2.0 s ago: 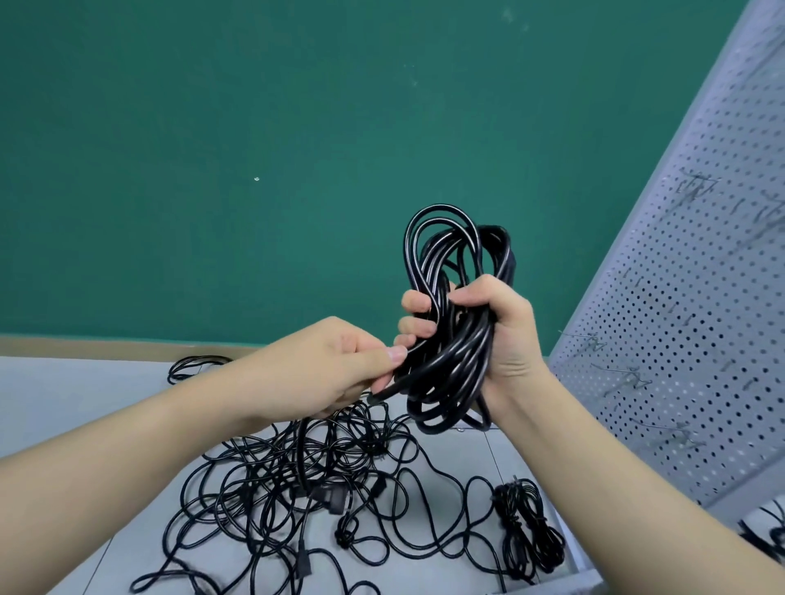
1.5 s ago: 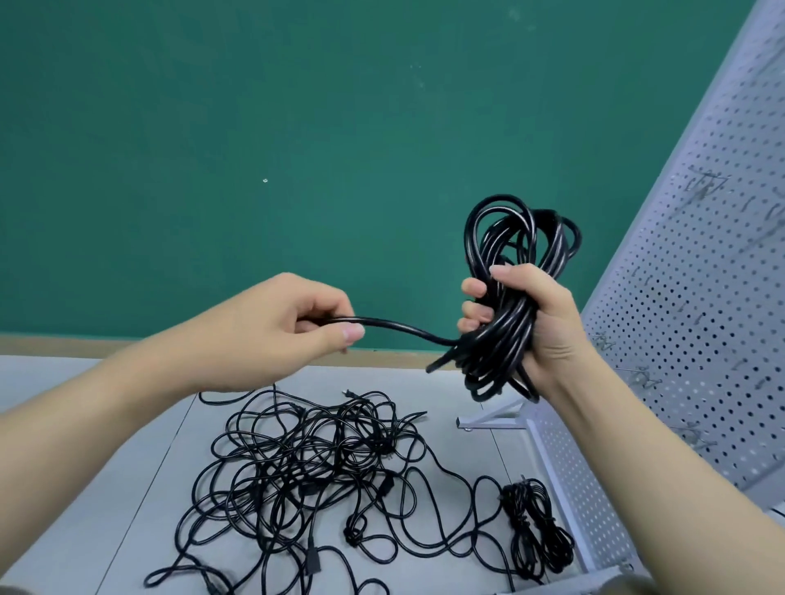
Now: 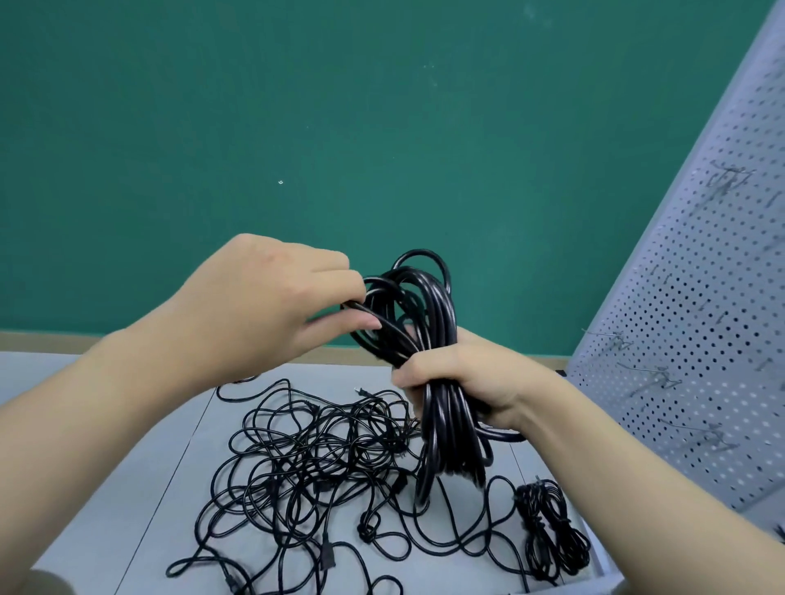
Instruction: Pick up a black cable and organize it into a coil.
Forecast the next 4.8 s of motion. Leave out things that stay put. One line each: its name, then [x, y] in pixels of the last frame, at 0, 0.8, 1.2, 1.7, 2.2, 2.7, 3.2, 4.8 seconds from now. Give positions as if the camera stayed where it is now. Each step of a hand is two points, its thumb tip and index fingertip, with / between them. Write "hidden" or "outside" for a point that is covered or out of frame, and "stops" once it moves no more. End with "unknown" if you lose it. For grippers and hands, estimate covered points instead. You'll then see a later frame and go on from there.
coiled black power cable: [435, 356] [458, 327] [461, 317] [436, 338] [431, 338] [435, 356] [394, 400] [410, 363]
left hand: [372, 311]/[342, 306] [413, 345]/[379, 361] [336, 326]/[349, 350] [390, 363]/[356, 393] [394, 352]/[358, 380] [367, 349]/[339, 360] [399, 361]/[374, 347] [384, 375]/[369, 382]
right hand: [396, 385]/[411, 368] [419, 313]/[422, 296] [428, 292]/[419, 289] [393, 315]/[403, 327] [392, 307]/[401, 329] [396, 337]/[406, 336] [351, 446]/[357, 412] [385, 394]/[376, 359]

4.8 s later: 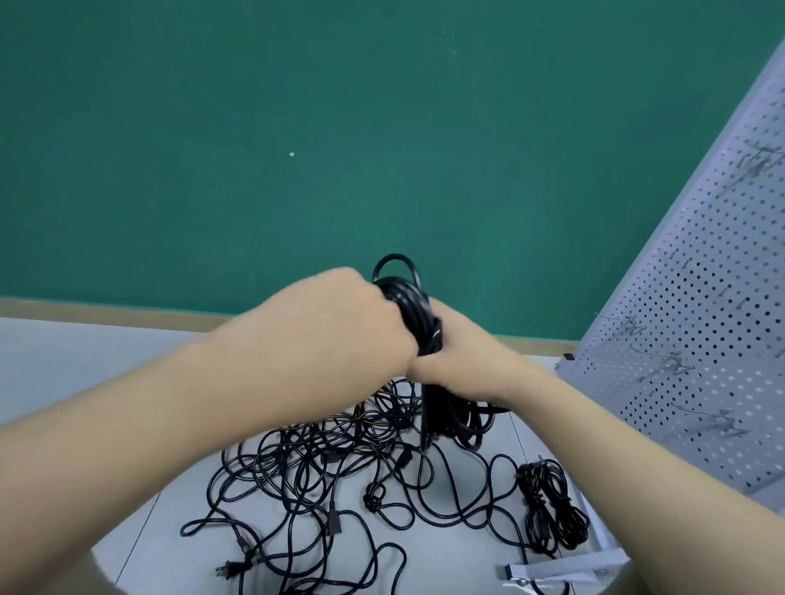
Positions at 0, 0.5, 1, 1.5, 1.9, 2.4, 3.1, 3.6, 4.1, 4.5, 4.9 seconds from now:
coiled black power cable: [427, 337] [325, 428] [399, 344] [396, 339] [413, 322] [417, 320] [409, 326] [415, 324] [422, 331] [419, 341] [416, 349]
left hand: [402, 348]/[386, 354] [400, 399]/[354, 392] [396, 339]/[396, 349] [380, 295]/[413, 308] [367, 268]/[406, 289] [399, 266]/[409, 279] [368, 289]/[369, 300] [380, 291]/[380, 292] [393, 263]/[405, 256] [389, 274]/[409, 267] [388, 288]/[410, 268]
right hand: [400, 368]/[392, 333] [323, 474]/[330, 450] [347, 396]/[388, 400] [371, 302]/[384, 327] [403, 277]/[407, 299] [409, 282]/[407, 291] [401, 288]/[393, 290] [410, 283]/[403, 284] [416, 277]/[402, 282] [410, 289]/[406, 310] [403, 300]/[405, 307]

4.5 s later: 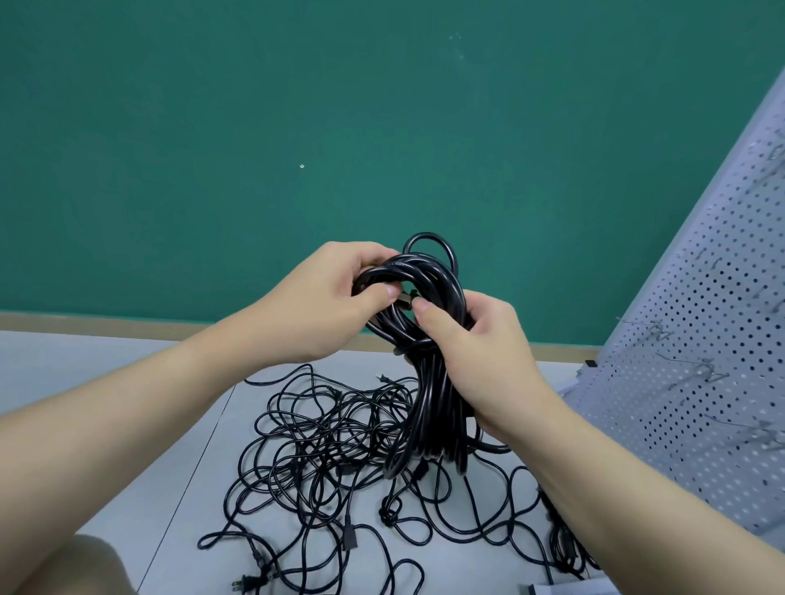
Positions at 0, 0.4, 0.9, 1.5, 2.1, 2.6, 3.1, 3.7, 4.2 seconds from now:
coiled black power cable: [427, 353] [425, 362] [436, 368] [443, 364] [445, 370] [444, 372] [453, 362] [457, 358] [565, 369]
left hand: [395, 286]/[416, 277] [394, 299]/[417, 278] [397, 311]/[414, 294] [417, 314]/[430, 293] [410, 321]/[415, 313] [403, 330]/[414, 314] [433, 308]/[433, 302] [445, 275]/[450, 323] [551, 352]/[548, 372]
right hand: [416, 300]/[413, 321] [410, 312]/[412, 319] [416, 323]/[401, 318] [430, 311]/[419, 316] [432, 323]/[425, 323] [426, 325]/[408, 326] [438, 305]/[411, 304] [467, 334]/[452, 337] [579, 343]/[565, 363]

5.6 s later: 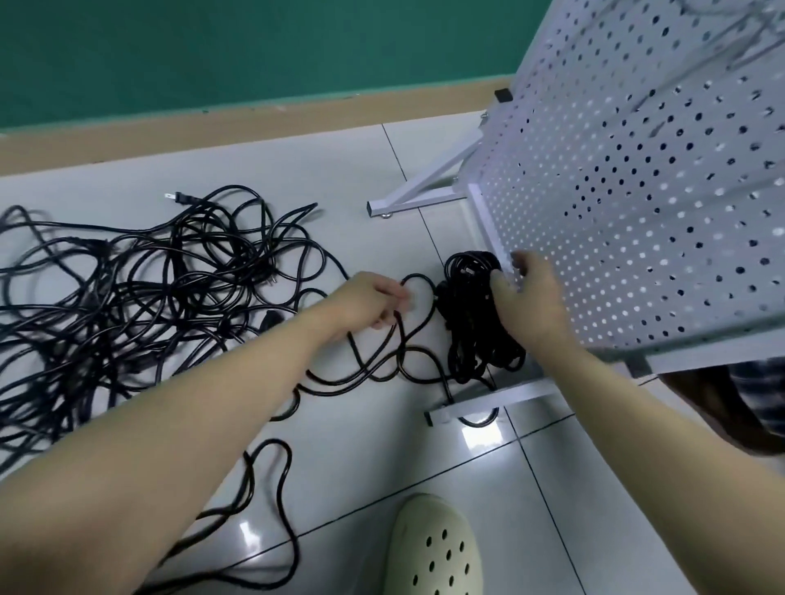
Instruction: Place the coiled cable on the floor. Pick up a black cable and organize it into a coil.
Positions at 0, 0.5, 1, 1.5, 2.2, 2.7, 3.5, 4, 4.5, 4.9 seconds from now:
loose black power cable: [392, 350] [383, 360] [361, 337] [260, 284] hidden hidden hidden hidden hidden hidden
left hand: [389, 304]/[409, 302] [375, 392]/[366, 368] [339, 359]/[334, 348] [198, 298]/[170, 320] unknown
right hand: [496, 272]/[510, 257] [405, 372]/[407, 343] [383, 345]/[368, 339] [281, 303]/[284, 292] unknown

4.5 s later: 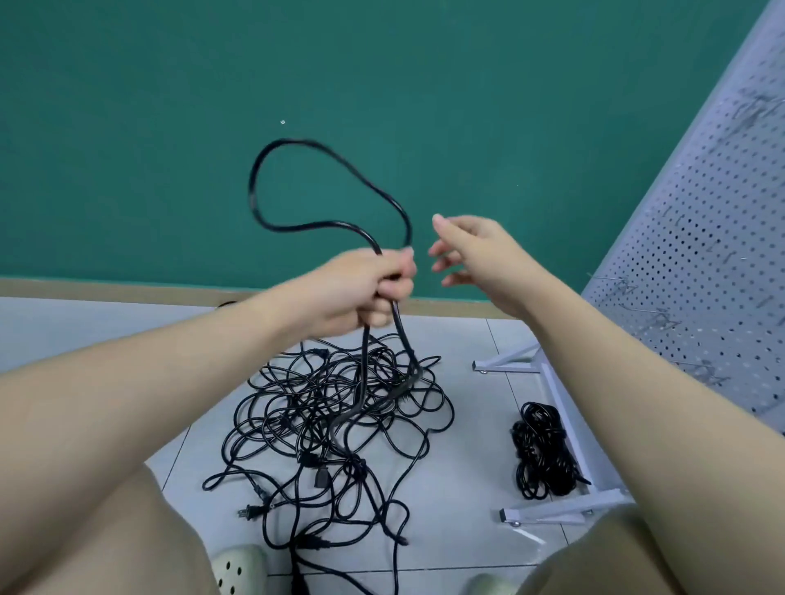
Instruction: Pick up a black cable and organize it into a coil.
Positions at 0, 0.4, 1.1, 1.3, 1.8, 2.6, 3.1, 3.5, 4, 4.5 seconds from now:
loose black power cable: [374, 245] [335, 224] [404, 211] [353, 221] [398, 207] [365, 213] [386, 202] [346, 213] [369, 224] [343, 239]
left hand: [413, 254]/[403, 273] [332, 166]/[332, 179] [417, 233]/[402, 268] [354, 137]/[352, 164] [377, 272]/[407, 255] [329, 136]/[353, 148] [389, 234]/[381, 266] [312, 114]/[330, 136] [388, 271]/[376, 310] [329, 131]/[334, 157]
right hand: [432, 218]/[427, 236] [335, 309]/[330, 330] [417, 145]/[401, 177] [362, 252]/[350, 264] [399, 150]/[410, 185] [363, 256]/[381, 282] [404, 130]/[379, 166] [345, 286]/[358, 319] [373, 143]/[358, 185] [326, 291]/[324, 313]

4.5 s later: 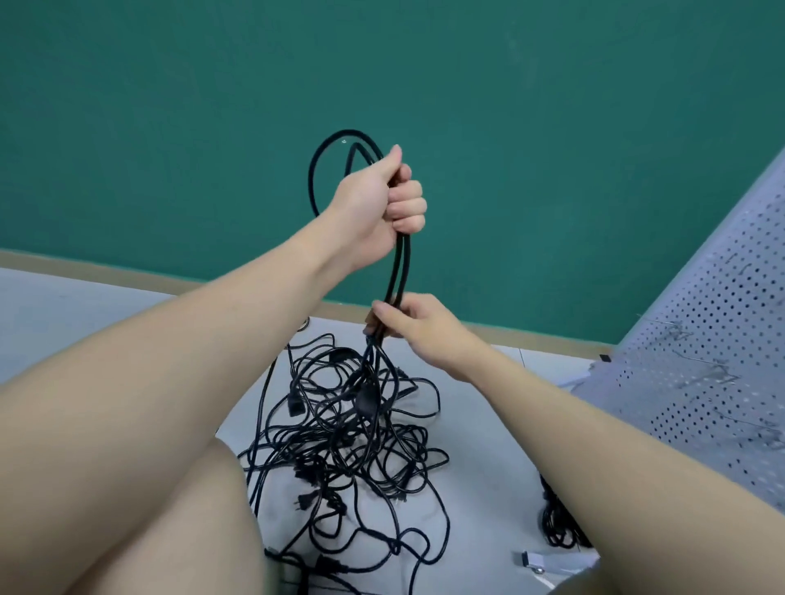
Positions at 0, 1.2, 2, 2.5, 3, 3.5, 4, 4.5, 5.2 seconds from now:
loose black power cable: [400, 258] [457, 260] [451, 277] [464, 277] [479, 276] [487, 260] [503, 259] [487, 261] [504, 264]
tangled pile of black cables: [350, 429] [361, 416] [365, 421] [371, 424] [371, 430] [364, 425] [363, 432] [364, 435] [362, 440]
left hand: [399, 156]/[403, 181] [386, 324]/[383, 312] [424, 280]/[413, 290] [401, 295]/[405, 306] [419, 333]/[431, 335] [372, 280]/[371, 291] [373, 304]/[369, 291] [432, 307]/[430, 318] [314, 246]/[327, 257]
right hand: [377, 306]/[372, 327] [468, 210]/[463, 249] [448, 243]/[443, 277] [468, 232]/[468, 263] [493, 222]/[486, 253] [505, 206]/[492, 241] [534, 191]/[523, 222] [481, 210]/[479, 231] [504, 234]/[487, 255]

